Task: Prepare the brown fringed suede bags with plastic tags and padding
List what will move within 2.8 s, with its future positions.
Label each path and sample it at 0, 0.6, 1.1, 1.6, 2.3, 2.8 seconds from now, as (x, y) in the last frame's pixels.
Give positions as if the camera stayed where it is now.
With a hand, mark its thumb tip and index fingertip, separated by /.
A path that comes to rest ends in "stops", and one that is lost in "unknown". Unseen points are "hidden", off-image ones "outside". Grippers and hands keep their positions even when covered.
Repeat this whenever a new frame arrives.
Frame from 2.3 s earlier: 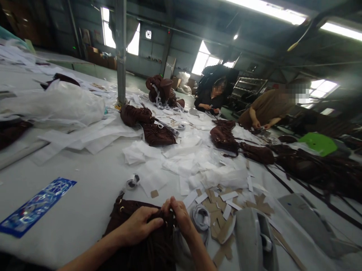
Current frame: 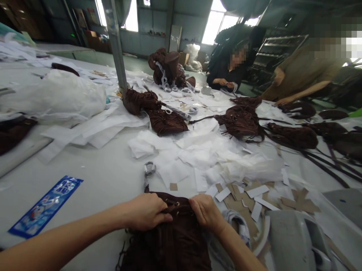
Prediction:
brown fringed suede bag: (167, 239) (155, 262) outside outside (167, 263) (169, 253)
left hand: (171, 217)/(161, 221) (146, 206)/(149, 219) (177, 260)/(175, 268) outside (156, 213)/(154, 214) (150, 198)/(150, 201)
right hand: (191, 200)/(192, 212) (185, 258)/(166, 227) (229, 268)/(209, 260) outside (176, 255)/(171, 245) (173, 250)/(170, 247)

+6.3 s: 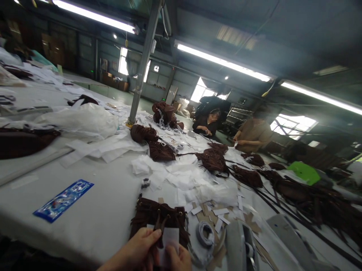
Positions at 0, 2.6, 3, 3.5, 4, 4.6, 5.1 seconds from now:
white padding sheet: (167, 241) (155, 231) (155, 233) (152, 232) (155, 236) (154, 237) (154, 239)
left hand: (164, 225)/(160, 240) (159, 220)/(156, 230) (156, 225)/(153, 236) (155, 225)/(157, 224) (155, 239)/(160, 226) (156, 223)/(156, 236) (158, 233)/(156, 246)

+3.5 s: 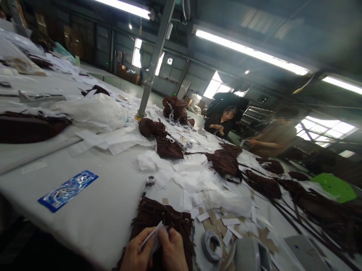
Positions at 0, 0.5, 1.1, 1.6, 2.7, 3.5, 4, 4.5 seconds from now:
white padding sheet: (153, 239) (156, 246) (155, 246) (155, 249) (151, 254) (153, 246) stops
left hand: (156, 233)/(160, 230) (155, 250)/(163, 234) (158, 231)/(158, 244) (160, 244)/(156, 256) (158, 252)/(153, 246) (160, 244)/(160, 247) (158, 243)/(160, 248) (156, 240)/(158, 246)
right hand: (159, 226)/(157, 233) (164, 227)/(164, 237) (162, 230)/(159, 239) (188, 243)/(182, 256) outside unknown

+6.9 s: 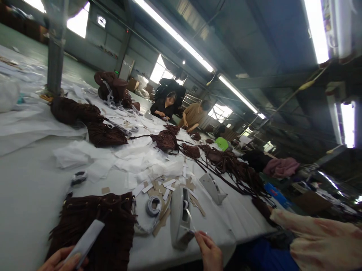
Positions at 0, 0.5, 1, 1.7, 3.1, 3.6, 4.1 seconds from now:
brown fringed suede bag: (95, 232) (95, 232) (95, 232) (95, 232) (95, 232) (101, 219) (101, 216)
white padding sheet: hidden hidden (84, 238) (86, 232) (92, 231) stops
right hand: (194, 231)/(194, 233) (187, 244)/(185, 254) (99, 254)/(98, 265) (83, 231)/(88, 250) (107, 224)/(101, 224) (152, 202)/(153, 203) (157, 200)/(158, 202)

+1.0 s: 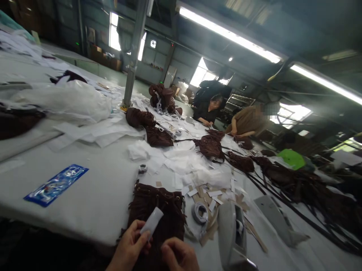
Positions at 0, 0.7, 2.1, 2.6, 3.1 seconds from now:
brown fringed suede bag: (156, 222) (156, 222) (156, 222) (160, 213) (162, 211)
left hand: (151, 228)/(150, 228) (149, 218)/(147, 226) unknown
right hand: (165, 245)/(162, 254) (151, 218)/(153, 236) (166, 219)/(161, 217) (201, 213)/(200, 215) (207, 214)/(206, 216)

